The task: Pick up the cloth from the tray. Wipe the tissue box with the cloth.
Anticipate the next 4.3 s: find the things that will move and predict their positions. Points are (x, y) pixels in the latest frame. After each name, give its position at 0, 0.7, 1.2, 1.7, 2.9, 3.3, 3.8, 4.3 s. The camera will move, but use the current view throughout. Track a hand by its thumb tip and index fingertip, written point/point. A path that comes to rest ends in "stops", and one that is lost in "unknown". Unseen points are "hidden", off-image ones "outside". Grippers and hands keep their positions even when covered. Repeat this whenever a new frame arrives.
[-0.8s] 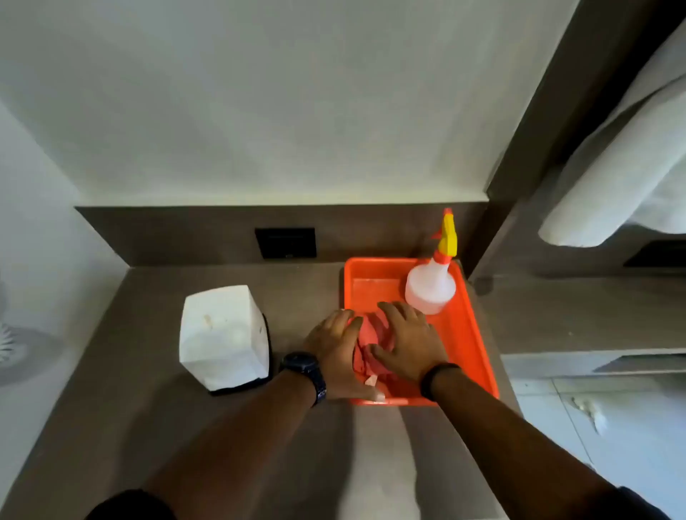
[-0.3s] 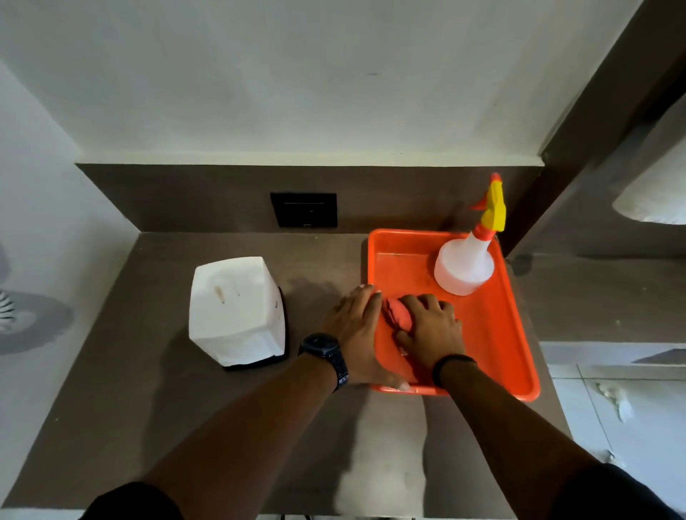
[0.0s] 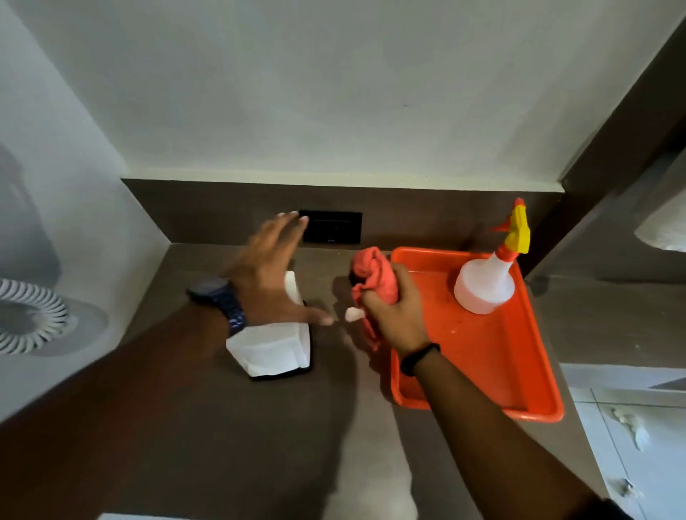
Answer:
red cloth: (373, 285) (303, 285) (299, 278) (299, 283) (310, 315) (303, 290) (287, 287) (262, 298)
left hand: (330, 320)/(305, 217) (280, 357)/(275, 267) (280, 357)/(277, 268) (280, 354)/(278, 268) (277, 356)/(273, 266) (278, 353)/(276, 268) (271, 355)/(241, 253) (262, 353)/(220, 250)
right hand: (360, 294)/(367, 274) (311, 274)/(298, 269) (306, 270)/(298, 265) (304, 273)/(295, 267) (312, 289)/(304, 290) (301, 267)/(300, 269) (302, 260)/(285, 261) (230, 312)/(238, 290)

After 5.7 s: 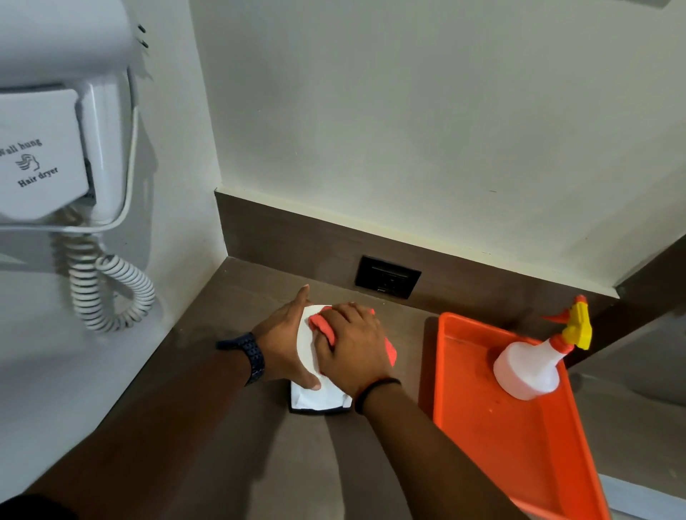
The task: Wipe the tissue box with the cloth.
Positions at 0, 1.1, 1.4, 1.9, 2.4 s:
red cloth: (349, 333) (358, 335) (351, 339) (347, 338) (477, 372)
left hand: (320, 385)/(304, 281) (321, 385)/(306, 285) (322, 385)/(308, 286) (320, 385)/(308, 285) (345, 382)/(327, 285)
right hand: (318, 329)/(321, 317) (320, 319)/(319, 316) (333, 338)/(328, 326) (342, 327)/(334, 317) (484, 346)/(478, 346)

